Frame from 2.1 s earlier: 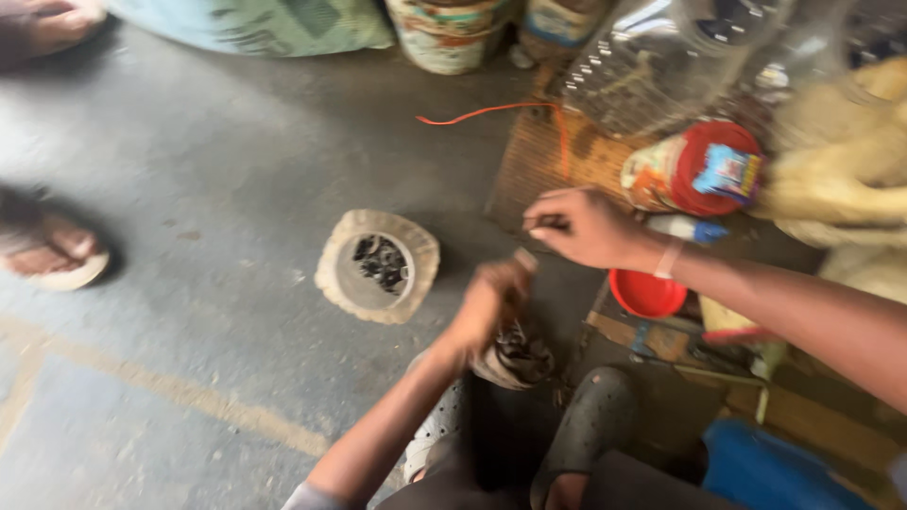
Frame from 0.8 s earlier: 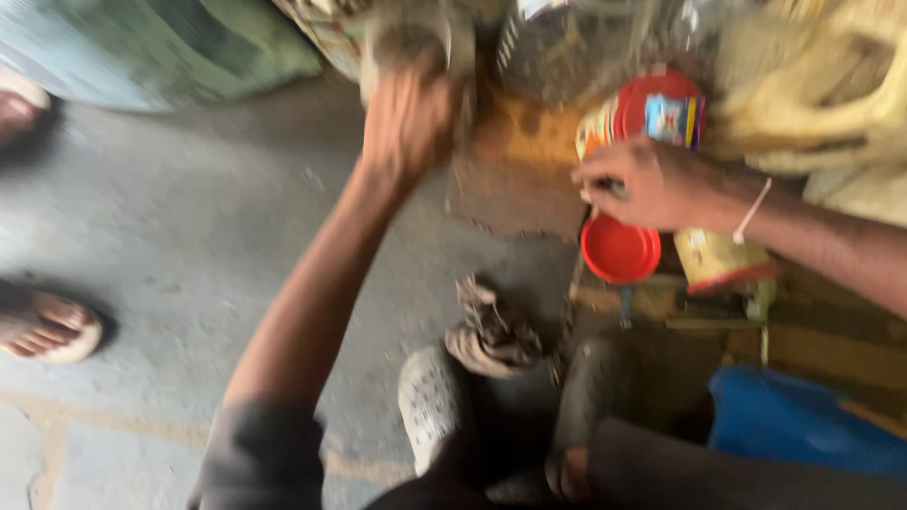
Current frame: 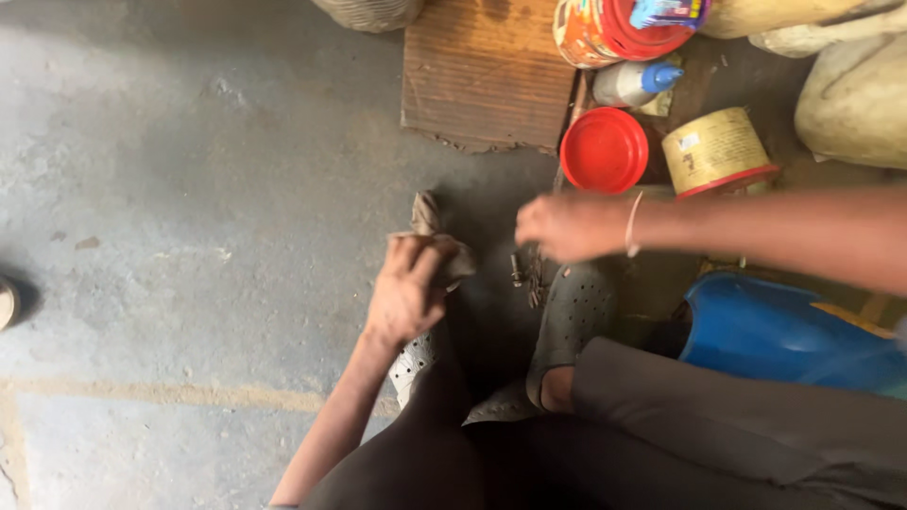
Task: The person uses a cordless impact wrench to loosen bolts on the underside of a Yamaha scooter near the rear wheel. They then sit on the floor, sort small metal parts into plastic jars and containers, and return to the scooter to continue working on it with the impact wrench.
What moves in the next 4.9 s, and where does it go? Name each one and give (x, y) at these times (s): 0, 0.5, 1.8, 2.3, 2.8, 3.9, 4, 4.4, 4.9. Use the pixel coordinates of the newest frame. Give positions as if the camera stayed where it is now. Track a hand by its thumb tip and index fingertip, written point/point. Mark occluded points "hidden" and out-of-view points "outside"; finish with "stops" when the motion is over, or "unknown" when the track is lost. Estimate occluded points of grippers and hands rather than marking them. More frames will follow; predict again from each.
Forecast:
dirty brown rag: (439, 258) (443, 293) (498, 286) (497, 277) (478, 234) (468, 243) stops
steel bolt: hidden hidden (480, 223) (500, 210) (503, 155) (523, 164) stops
small squeeze bottle with blue nozzle: (633, 82) (633, 82) (633, 82) (632, 82) (609, 161) (597, 105) (598, 105) (604, 104) (604, 99)
left hand: (437, 281)/(448, 247) (442, 271)/(456, 248) (475, 240)/(483, 247) (499, 224)/(496, 213) (501, 200)/(483, 173) (532, 218)/(510, 184) stops
right hand: (545, 252)/(524, 246) (508, 264)/(508, 257) (683, 130)/(695, 115) (598, 106)/(629, 70) (630, 194)/(613, 128) (649, 86)/(608, 67) stops

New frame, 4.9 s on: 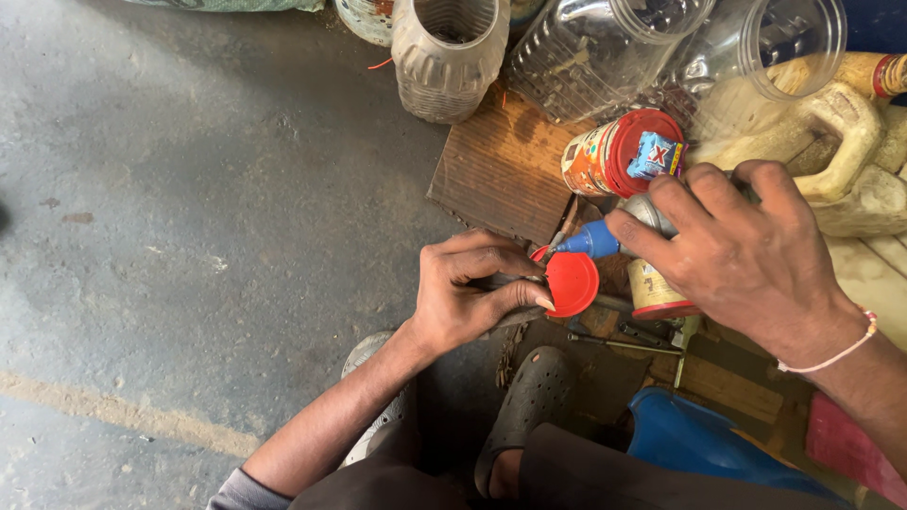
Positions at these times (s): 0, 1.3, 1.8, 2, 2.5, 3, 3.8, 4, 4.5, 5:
dirty brown rag: (510, 307) (445, 304) (429, 299) (438, 253) hidden hidden hidden hidden hidden hidden
steel bolt: (547, 256) (478, 251) (456, 243) (466, 211) hidden hidden hidden hidden hidden hidden
left hand: (548, 302)/(535, 271) (477, 286)/(464, 267) (458, 274)/(445, 256) (470, 252)/(448, 228) unknown
right hand: (652, 227)/(626, 208) (619, 262)/(625, 217) (639, 262)/(648, 214) (681, 294)/(681, 240) outside/(527, 314) unknown

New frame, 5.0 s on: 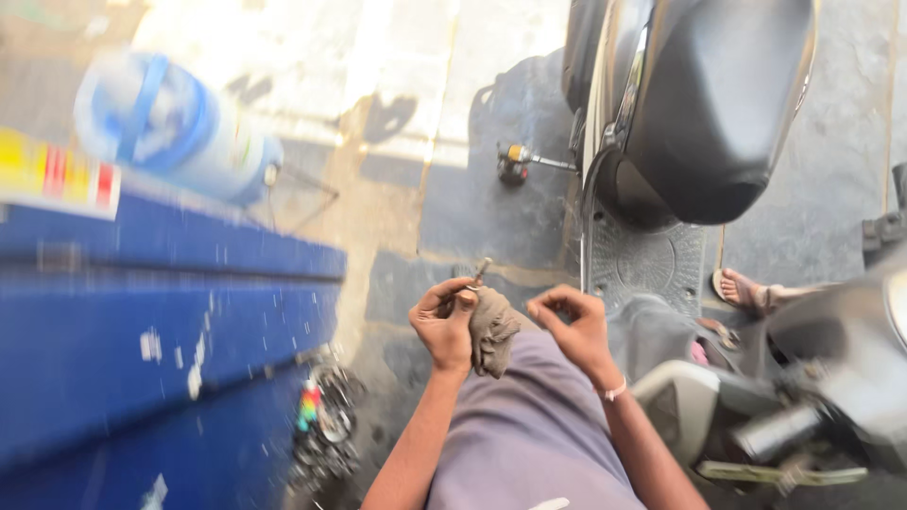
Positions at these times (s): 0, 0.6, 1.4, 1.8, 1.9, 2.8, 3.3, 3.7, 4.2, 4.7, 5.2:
dirty brown rag: (492, 330) (421, 86) (453, 98) (502, 149) (509, 156) (518, 140) (525, 128) (525, 128) hidden hidden hidden
steel bolt: (480, 272) (453, 43) (497, 101) (526, 159) (532, 165) (565, 152) (574, 134) (603, 130) (614, 128) hidden hidden
yellow cordless impact wrench with socket extension: (516, 159) (516, 159) (516, 159) (519, 168) (516, 172) (467, 177) (480, 174) (510, 135) (526, 126) (526, 125) (534, 124)
left hand: (473, 289)/(466, 278) (447, 32)/(456, 44) (494, 97)/(493, 104) (529, 157)/(527, 159) (535, 163)/(536, 165) (559, 149)/(559, 156) (567, 134)/(568, 141) (595, 130)/(594, 139) (605, 134)/(605, 127) (603, 131)/(604, 130) (607, 130)/(612, 123)
right hand: (531, 307)/(532, 303) (471, 108)/(477, 113) (465, 181)/(482, 198) (522, 172)/(529, 184) (521, 178)/(528, 189) (472, 187)/(479, 193) (484, 181)/(491, 186) (508, 150)/(518, 158) (527, 140)/(536, 144) (526, 134)/(537, 139) (530, 131)/(546, 139)

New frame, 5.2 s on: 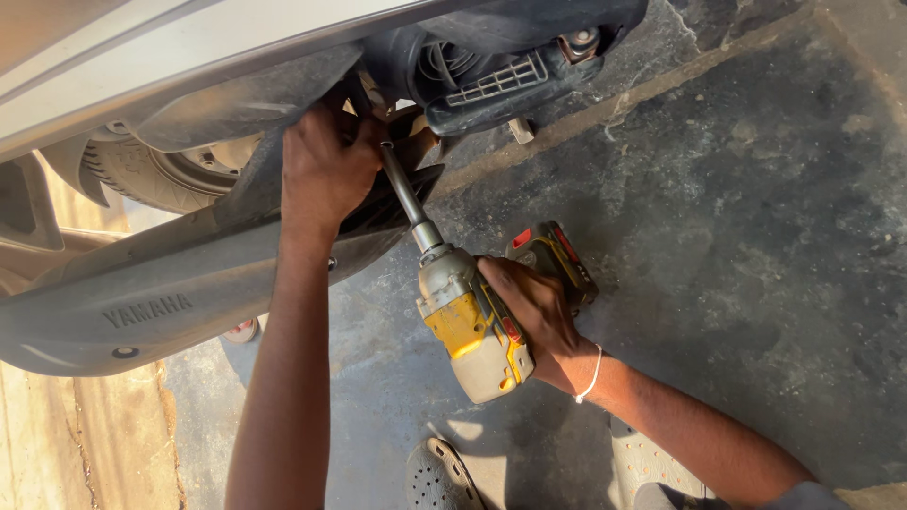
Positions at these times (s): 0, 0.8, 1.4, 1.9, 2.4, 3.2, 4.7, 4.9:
yellow cordless impact wrench with socket extension: (469, 319) (469, 315) (469, 306) (471, 299) (473, 299) (482, 292) (472, 297) (474, 290)
left hand: (377, 111)/(352, 103) (410, 201)/(449, 202) (407, 194)/(445, 190) (407, 188)/(448, 178) (405, 184)/(446, 172) (406, 173)/(447, 165) (402, 168)/(446, 164) (404, 162)/(446, 159)
right hand: (476, 321)/(483, 258) (487, 312)/(497, 239) (487, 294)/(491, 227) (497, 287)/(490, 216) (504, 277)/(477, 209) (485, 273)/(492, 213) (506, 280)/(483, 210) (515, 276)/(479, 202)

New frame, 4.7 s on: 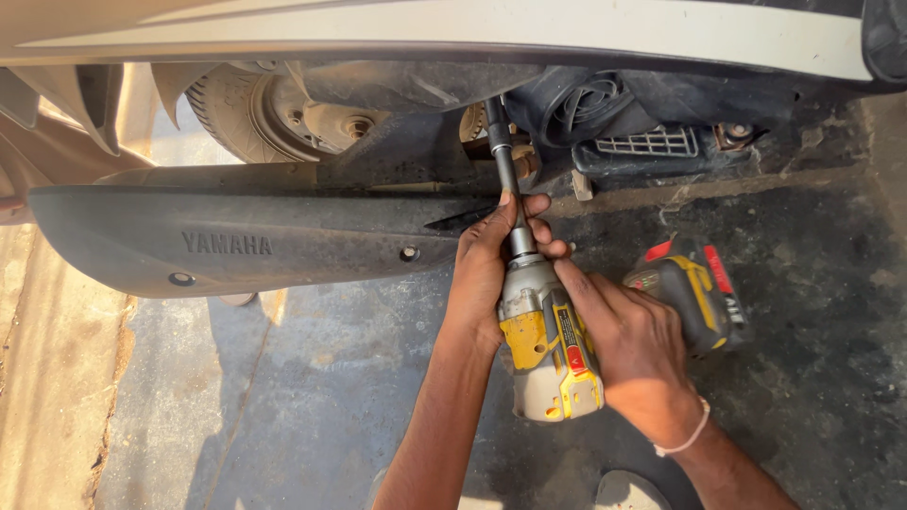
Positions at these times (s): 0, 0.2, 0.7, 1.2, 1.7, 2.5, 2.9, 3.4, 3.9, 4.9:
yellow cordless impact wrench with socket extension: (543, 337) (546, 330) (550, 329) (549, 323) (551, 323) (537, 318) (531, 317) (574, 399) (605, 410) (620, 351)
left hand: (505, 194)/(546, 203) (509, 189)/(548, 199) (511, 190)/(546, 201) (511, 185)/(543, 191) (510, 183)/(547, 187) (506, 179)/(542, 183) (512, 170)/(492, 147) (547, 219)/(513, 172) (568, 272)/(558, 247) (556, 187)/(563, 181)
right hand: (566, 329)/(570, 258) (576, 328)/(570, 249) (538, 314)/(568, 258) (575, 326)/(557, 239) (540, 310)/(567, 245) (554, 314)/(571, 236) (495, 321)/(545, 250) (574, 374)/(588, 330) (610, 401)/(619, 360) (633, 343)/(649, 303)

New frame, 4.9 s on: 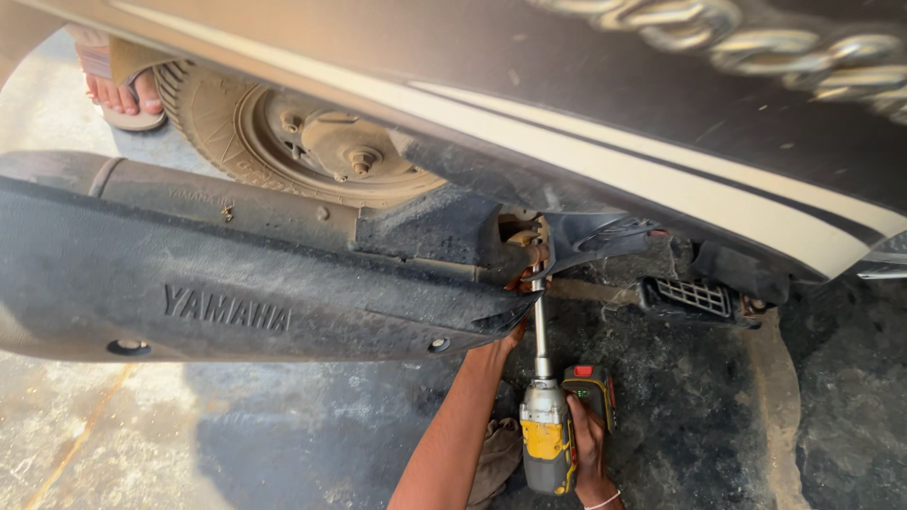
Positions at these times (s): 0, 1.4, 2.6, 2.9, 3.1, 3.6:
yellow cordless impact wrench with socket extension: (547, 436) (536, 429) (539, 423) (531, 424) (528, 420) (584, 501)
left hand: (521, 266)/(528, 261) (509, 277)/(526, 276) (515, 269)/(525, 271) (514, 269)/(521, 268) (513, 266)/(521, 265) (535, 330)/(528, 304)
right hand: (551, 424)/(573, 390) (544, 416)/(562, 378) (563, 412)/(564, 372) (547, 408)/(554, 369) (543, 408)/(553, 366) (573, 490)/(598, 455)

